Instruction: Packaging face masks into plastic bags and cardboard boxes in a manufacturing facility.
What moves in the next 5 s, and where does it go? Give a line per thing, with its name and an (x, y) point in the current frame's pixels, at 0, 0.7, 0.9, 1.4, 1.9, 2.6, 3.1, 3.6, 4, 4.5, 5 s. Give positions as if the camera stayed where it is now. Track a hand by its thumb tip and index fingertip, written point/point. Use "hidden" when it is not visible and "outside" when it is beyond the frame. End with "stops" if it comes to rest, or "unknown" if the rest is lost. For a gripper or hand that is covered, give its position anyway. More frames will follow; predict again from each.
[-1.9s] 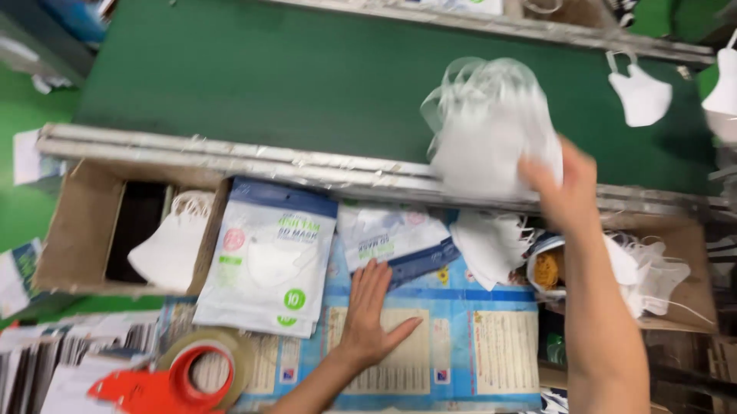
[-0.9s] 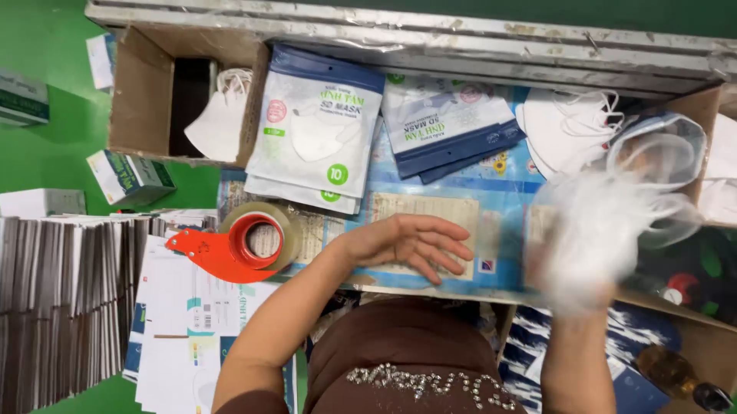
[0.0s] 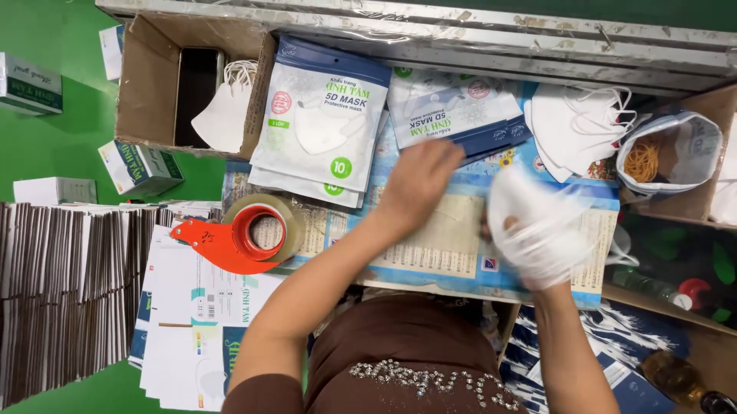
stack of white face masks: (536, 228) (527, 174) (516, 203) hidden hidden hidden hidden hidden hidden hidden hidden
white and blue plastic mask bag: (455, 115) (456, 116) (491, 118) (465, 209) (451, 251) (413, 215) (359, 113) (322, 155) stops
white printed cardboard box: (210, 316) (210, 316) (210, 316) (210, 316) (210, 316) (210, 316) (210, 316) (210, 316) (223, 352) outside outside
left hand: (449, 173)/(458, 150) (463, 170)/(461, 170) (485, 158)/(481, 156) (503, 264)/(508, 249) (467, 256)/(469, 217) (412, 189)/(402, 180) (388, 102)/(343, 70) (220, 243)/(208, 231) (237, 312)/(215, 320) outside (200, 395)/(195, 372)
right hand: (495, 228)/(500, 198) (492, 197)/(499, 178) (491, 207)/(500, 189) (492, 265)/(495, 237) (493, 261)/(489, 249) (518, 233)/(517, 223) (408, 45)/(418, 60) (423, 230)/(423, 221) (342, 284)/(350, 286) (278, 297)/(287, 265) (165, 348)/(137, 286)

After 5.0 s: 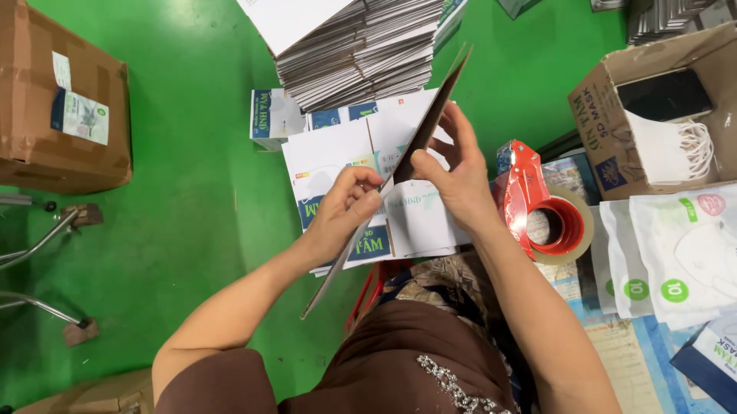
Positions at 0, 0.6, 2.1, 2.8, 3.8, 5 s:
white printed cardboard box: (391, 184) (398, 195) (392, 193) (384, 205) (381, 219) (379, 179)
red tape dispenser: (539, 209) (539, 209) (539, 209) (447, 189) (430, 201) (474, 242)
left hand: (378, 204)/(379, 184) (336, 204)/(370, 156) (382, 174)/(360, 129) (374, 155)/(364, 140) (348, 120)/(349, 127) (349, 164)/(346, 160)
right hand: (416, 158)/(445, 104) (485, 182)/(473, 139) (395, 248)/(396, 210) (480, 221)/(483, 180) (451, 222)/(458, 183) (442, 262)/(459, 238)

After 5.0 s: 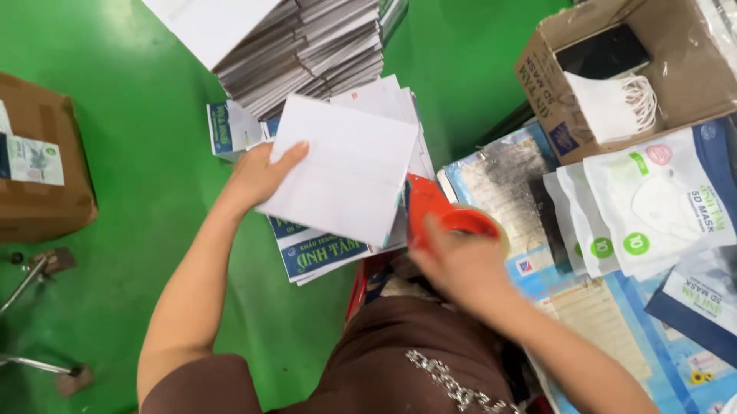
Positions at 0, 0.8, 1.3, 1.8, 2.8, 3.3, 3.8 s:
white and blue plastic mask bag: (662, 198) (662, 198) (662, 198) (662, 198) (575, 289) (577, 266) (595, 278)
stack of filled mask bags: (599, 216) (599, 216) (599, 216) (599, 216) (629, 298) (622, 277) (664, 319)
white printed cardboard box: (340, 170) (338, 168) (393, 146) stops
red tape dispenser: (447, 228) (503, 182) stops
left hand: (304, 153)/(300, 148) (206, 165)/(205, 153) unknown
right hand: (416, 253)/(431, 226) (344, 252)/(330, 233) (531, 271)/(568, 251) (593, 306)/(588, 287) (519, 310)/(566, 289) (548, 284)/(581, 266) (594, 364)/(661, 320)

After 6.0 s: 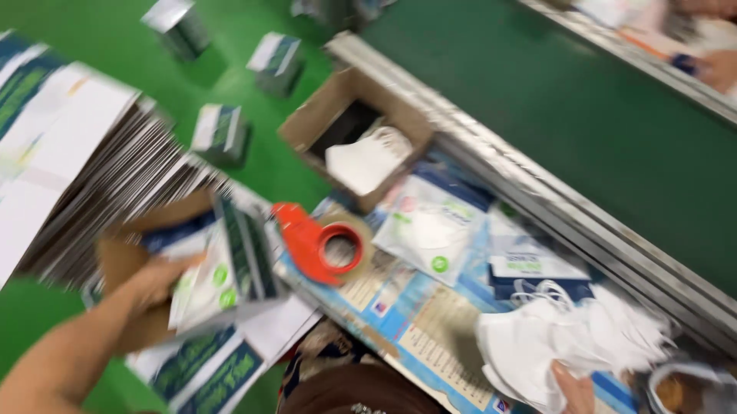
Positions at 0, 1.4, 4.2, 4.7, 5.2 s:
stack of filled mask bags: (210, 274) (239, 288) stops
stack of white face masks: (536, 345) (514, 366) (490, 342) (505, 345) (490, 386)
left hand: (207, 259)/(209, 262) (481, 372)/(493, 331) (452, 354)/(467, 346) (459, 359)/(474, 344) (446, 372)/(462, 367)
right hand: (546, 395)/(552, 360) (474, 383)/(513, 345) unknown

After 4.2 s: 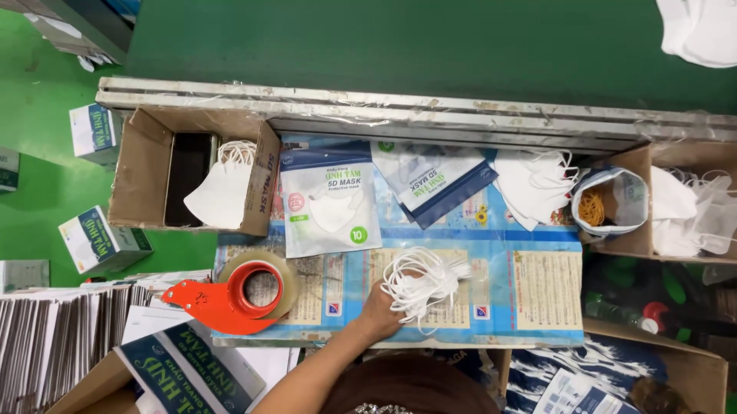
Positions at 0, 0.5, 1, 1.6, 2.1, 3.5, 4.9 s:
stack of white face masks: (424, 284) (428, 285) (443, 328) (538, 265) (516, 270) hidden hidden
white and blue plastic mask bag: (435, 182) (435, 182) (435, 182) (450, 195) (438, 195) (454, 308) (312, 216)
left hand: (419, 303)/(425, 288) (422, 306)/(426, 284) (422, 322)/(432, 309) (453, 236)/(456, 213) (449, 238)/(450, 233) (473, 307)/(474, 275) (298, 162)/(289, 159)

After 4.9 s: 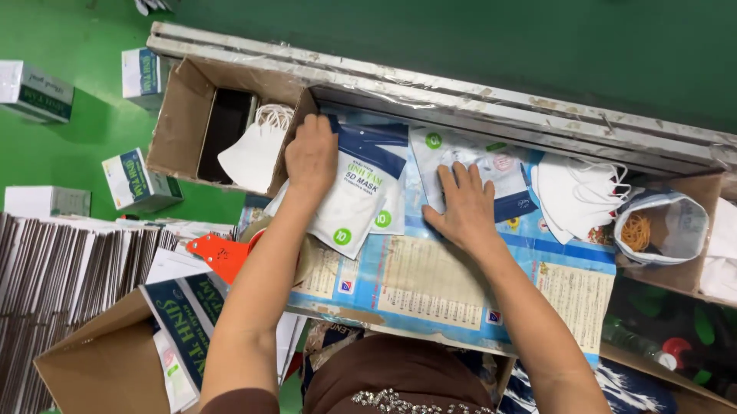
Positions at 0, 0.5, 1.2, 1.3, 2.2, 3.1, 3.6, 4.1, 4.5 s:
white and blue plastic mask bag: (343, 193) (339, 185) (344, 198) (344, 198) (338, 176) (343, 183) stops
white and blue plastic mask bag: (474, 175) (470, 178) (471, 226) (485, 229) (484, 185) (475, 176) (467, 176) stops
stack of white face masks: hidden hidden outside outside outside outside outside outside (475, 241)
left hand: (336, 135)/(328, 130) (410, 152)/(413, 128) (430, 196)/(423, 172) (432, 196)/(426, 167) (420, 204)/(416, 166) (453, 249)/(431, 199) (457, 255)/(450, 208) (461, 260)/(451, 210) (471, 258)/(473, 234)
right hand: (426, 211)/(444, 168) (433, 201)/(434, 181) (414, 255)/(436, 224) (427, 249)/(446, 220) (414, 158)/(423, 122) (430, 158)/(433, 134) (519, 79)/(573, 12) (656, 40)/(667, 21) (491, 275)/(493, 245)

